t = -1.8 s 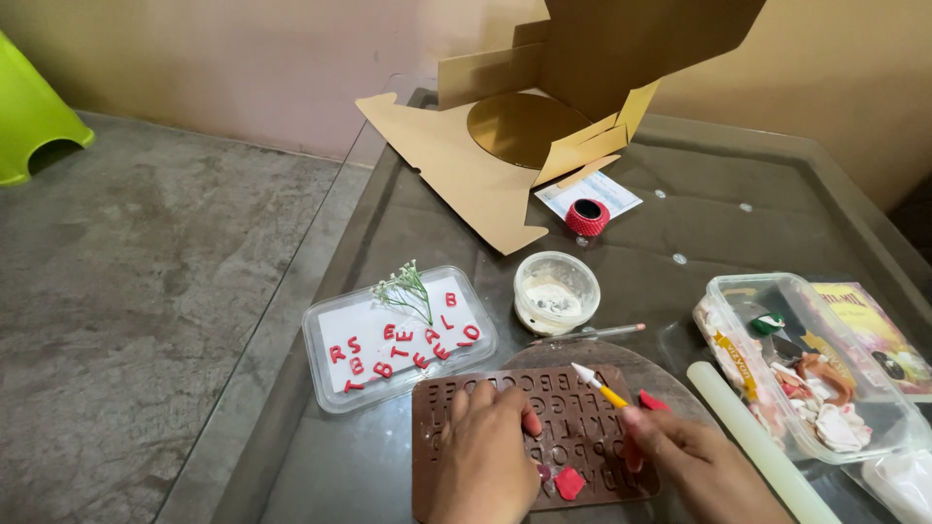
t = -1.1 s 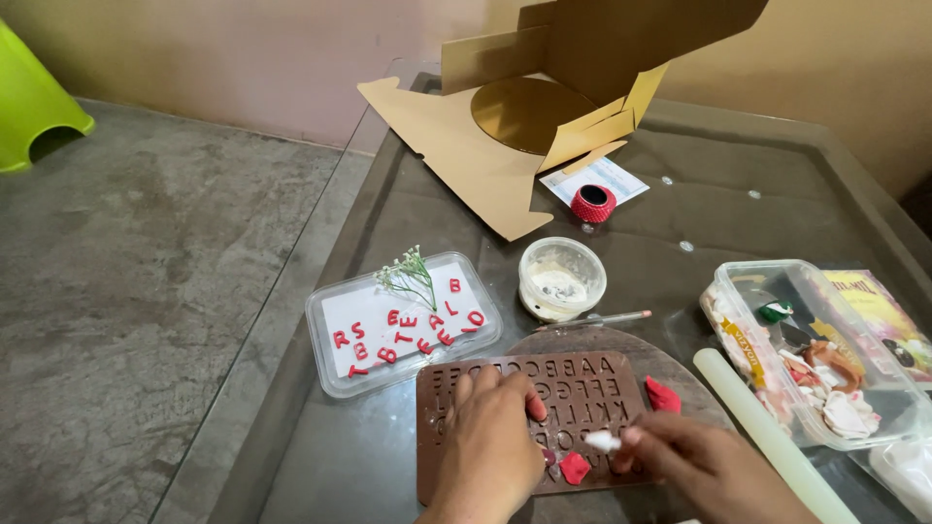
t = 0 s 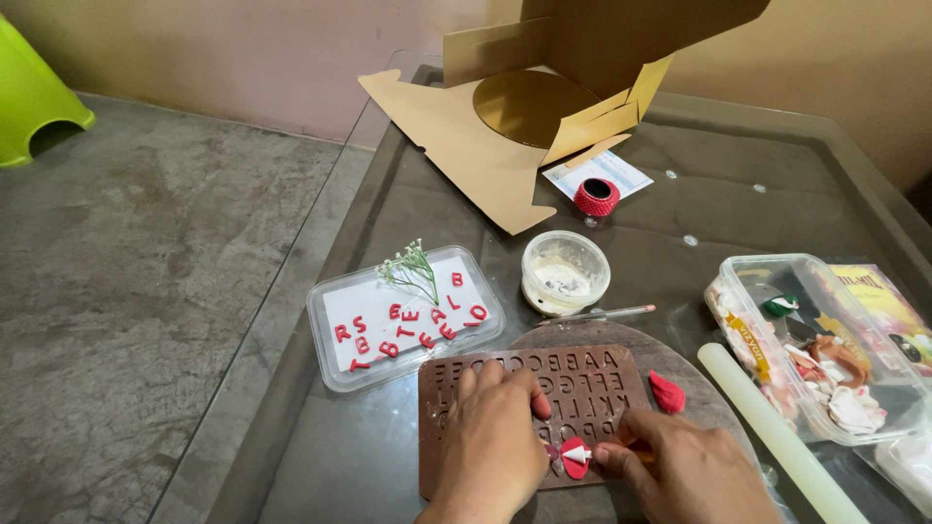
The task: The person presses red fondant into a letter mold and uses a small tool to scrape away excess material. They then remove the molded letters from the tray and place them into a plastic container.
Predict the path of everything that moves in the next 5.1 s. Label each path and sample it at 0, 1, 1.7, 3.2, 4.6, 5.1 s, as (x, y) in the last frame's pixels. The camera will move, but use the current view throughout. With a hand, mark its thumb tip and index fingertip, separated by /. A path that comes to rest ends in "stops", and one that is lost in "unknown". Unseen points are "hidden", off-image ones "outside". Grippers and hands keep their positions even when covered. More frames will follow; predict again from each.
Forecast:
yellow modeling tool with white tip: (619, 456) (620, 463) (629, 463) (631, 448) (640, 430) (646, 432)
right hand: (602, 457)/(627, 447) (600, 473)/(615, 455) (611, 469)/(630, 458) (613, 455)/(628, 436) (603, 450)/(598, 431) (606, 456)/(609, 442)

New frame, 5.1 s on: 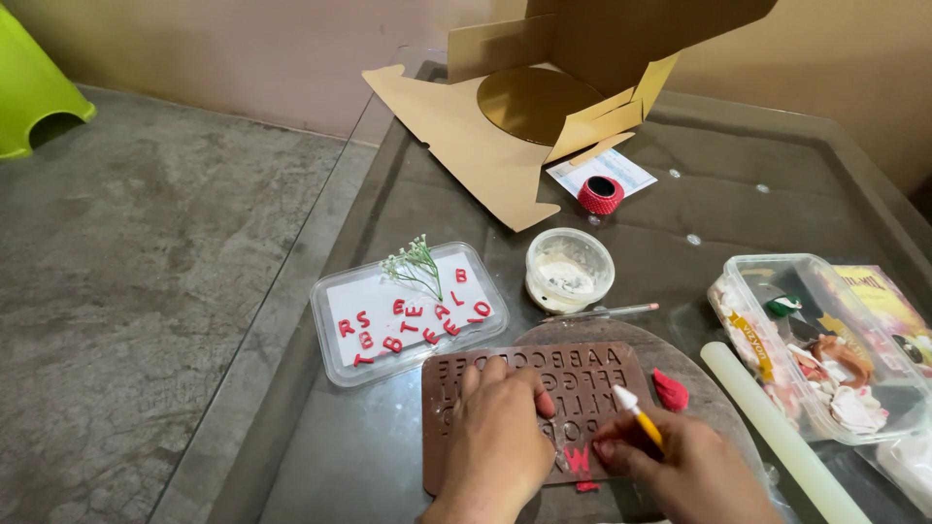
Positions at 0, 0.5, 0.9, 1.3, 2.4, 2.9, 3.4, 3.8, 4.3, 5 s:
yellow modeling tool with white tip: (648, 426) (610, 447) (676, 410) (757, 396) (638, 447) (679, 409) (649, 400) (609, 396) (624, 397) (633, 394)
brown silicone alphabet mold: (540, 418) (540, 418) (540, 418) (540, 418) (539, 406) (548, 374) (533, 352) (524, 336) stops
red fondant letter W: (578, 460) (578, 460) (578, 460) (578, 460) (580, 446) (569, 416) (559, 387) (551, 382) (564, 384) (571, 383)
small red fondant scrap: (587, 486) (634, 447) (670, 418) (704, 391) stops
clear plastic tray with red letters and flower sprig: (409, 313) (409, 313) (409, 313) (409, 313) (409, 313) (409, 313) (396, 293) (393, 285) stops
left hand: (528, 427)/(541, 409) (529, 426)/(540, 414) (527, 423)/(539, 414) (535, 442)/(542, 414) (545, 439)/(525, 425) (588, 373)/(583, 420) (537, 367)/(543, 379) (523, 370)/(523, 374) (525, 371)/(516, 360) (532, 381)/(506, 380)
right hand: (609, 450)/(611, 436) (591, 492)/(608, 446) (630, 431)/(637, 415) (709, 396)/(714, 396) (625, 477)/(617, 433) (617, 412)/(628, 400) (594, 411)/(593, 375) (549, 408)/(564, 365) (574, 418)/(566, 375) (596, 394)/(580, 378)

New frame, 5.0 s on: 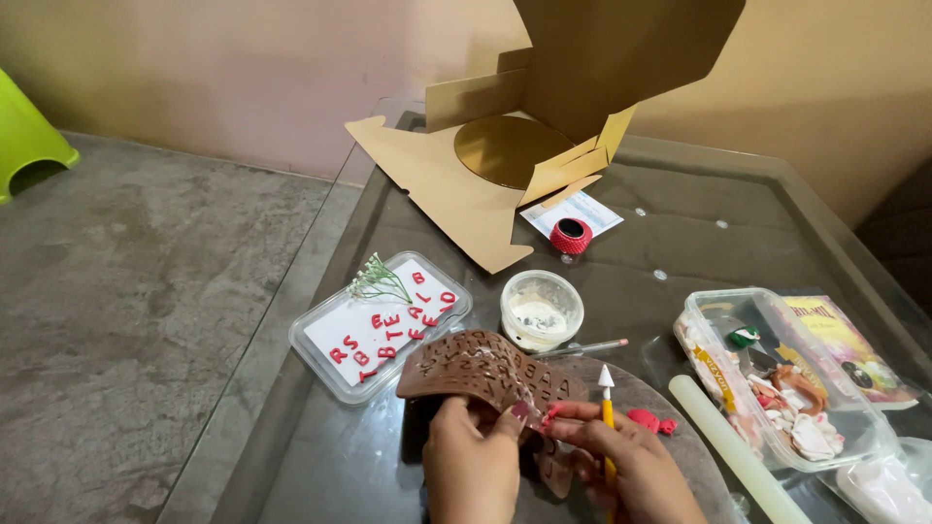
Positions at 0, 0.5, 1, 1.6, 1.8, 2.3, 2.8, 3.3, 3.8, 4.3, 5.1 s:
yellow modeling tool with white tip: (607, 425) (604, 426) (606, 433) (625, 430) (633, 427) (631, 426) (634, 426) (620, 430) (617, 431) (613, 438) (613, 419)
brown silicone alphabet mold: (498, 371) (499, 375) (501, 372) (502, 401) (500, 409) (505, 422) stops
red fondant letter W: (549, 416) (546, 417) (547, 426) (562, 423) (569, 424) (565, 420) (560, 428) (557, 430) (555, 434) (551, 443) (568, 463)
left hand: (512, 416)/(488, 414) (508, 410)/(493, 390) (501, 417)/(488, 400) (485, 423)/(479, 404) (482, 443)/(455, 441) (550, 408)/(556, 403) (518, 407)/(542, 415) (535, 419)/(546, 419) (537, 425)/(545, 416) (542, 415)/(544, 415) (534, 399)/(549, 415)
right hand: (573, 426)/(558, 411) (568, 413)/(548, 411) (569, 432)/(552, 414) (579, 429)/(567, 415) (584, 426)/(575, 420) (581, 428)/(573, 414) (581, 432)/(573, 405) (573, 425)/(568, 417) (565, 459)/(575, 414) (569, 447)/(570, 428) (591, 456)/(570, 416)

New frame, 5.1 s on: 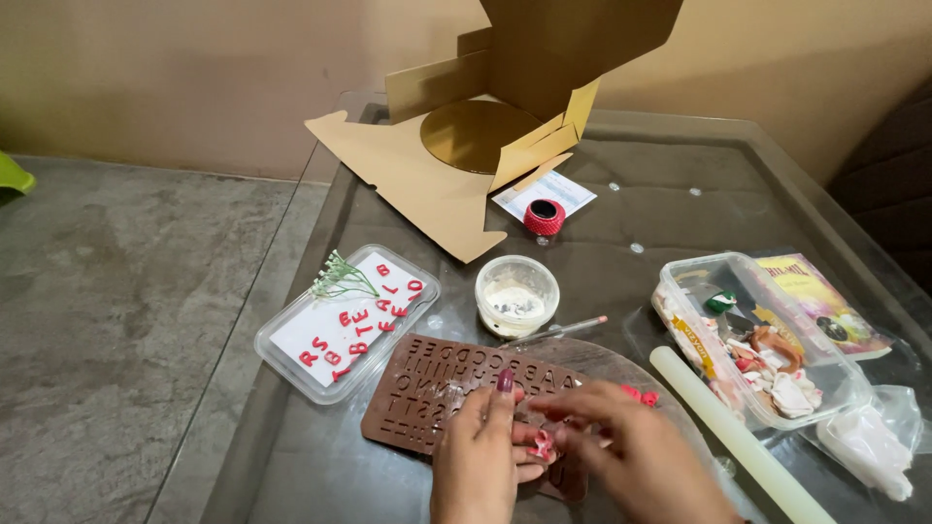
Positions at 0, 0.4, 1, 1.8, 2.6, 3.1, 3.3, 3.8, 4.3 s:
red fondant letter W: (543, 445) (535, 461) (542, 445) (546, 428) (545, 432) (543, 427) (544, 428) (537, 417) (557, 398)
left hand: (505, 385)/(523, 399) (504, 388)/(511, 407) (535, 455)/(517, 385) (538, 431)/(509, 379) (536, 430)/(510, 371) (522, 409)/(507, 372) (524, 409)/(507, 370) (523, 400)/(499, 370) (533, 398)/(533, 392)
right hand: (563, 436)/(542, 398) (554, 468)/(538, 436) (562, 443)/(546, 413) (568, 430)/(559, 421) (564, 444)/(554, 428) (563, 446)/(558, 415) (564, 440)/(558, 419) (551, 423)/(535, 398) (581, 401)/(556, 382)

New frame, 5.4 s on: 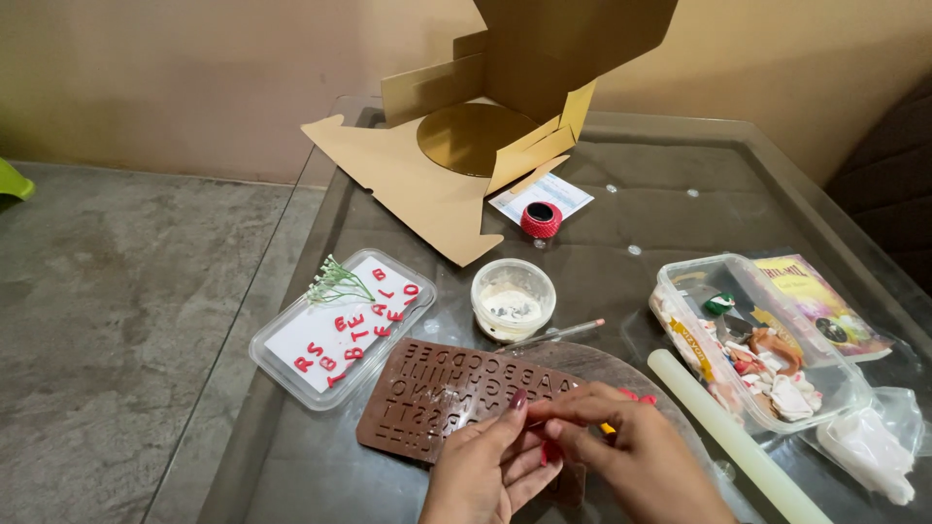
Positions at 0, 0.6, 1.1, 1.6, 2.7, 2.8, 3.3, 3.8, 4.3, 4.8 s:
red fondant letter W: (550, 453) (544, 452) (541, 422) (540, 421) (524, 425) (524, 425) (520, 428) (536, 421) (527, 426) (525, 437)
left hand: (514, 408)/(537, 415) (500, 406)/(530, 407) (513, 409)/(536, 413) (519, 414)/(542, 417) (504, 405)/(521, 409) (503, 405)/(522, 408) (501, 406)/(518, 414) (519, 405)/(534, 411) (492, 393)/(529, 420) (495, 393)/(526, 427)
right hand: (553, 431)/(535, 410) (562, 470)/(539, 434) (558, 427)/(553, 408) (559, 425)/(545, 393) (542, 425)/(539, 399) (542, 426)/(537, 400) (544, 431)/(533, 405) (552, 417)/(542, 392) (555, 426)/(540, 397) (555, 436)/(534, 409)

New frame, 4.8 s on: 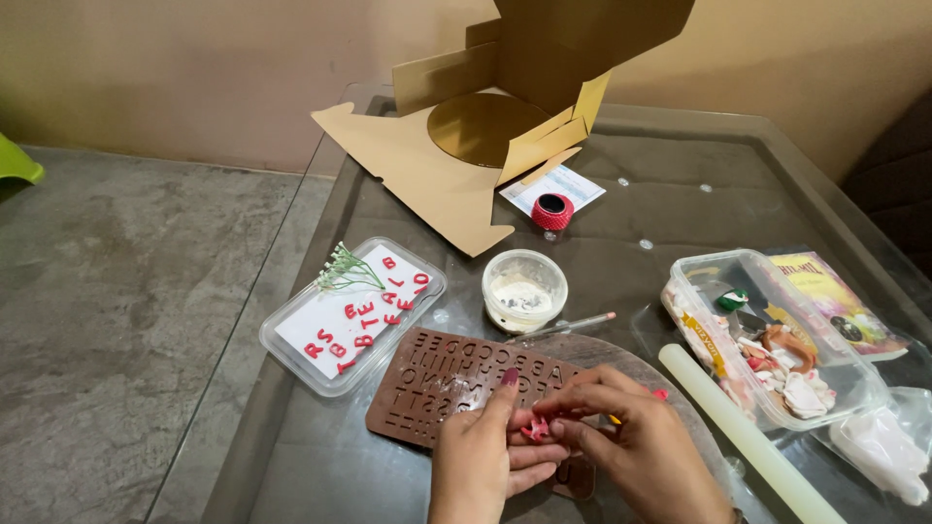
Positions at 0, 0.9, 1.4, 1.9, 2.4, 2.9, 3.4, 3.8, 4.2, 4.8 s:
red fondant letter W: (534, 428) (533, 415) (541, 412) (556, 401) (559, 402) (558, 403) (555, 404) (556, 399) (552, 403) (556, 408)
left hand: (505, 384)/(535, 418) (512, 390)/(540, 407) (529, 390)/(547, 400) (526, 362)/(550, 379) (533, 364)/(557, 376) (529, 369)/(559, 378) (522, 361)/(554, 367) (471, 357)/(526, 373) (472, 356)/(536, 366) (502, 369)/(538, 371)
right hand: (565, 427)/(544, 400) (544, 423)/(545, 374) (551, 415)/(551, 410) (580, 403)/(568, 399) (580, 399)/(566, 399) stops

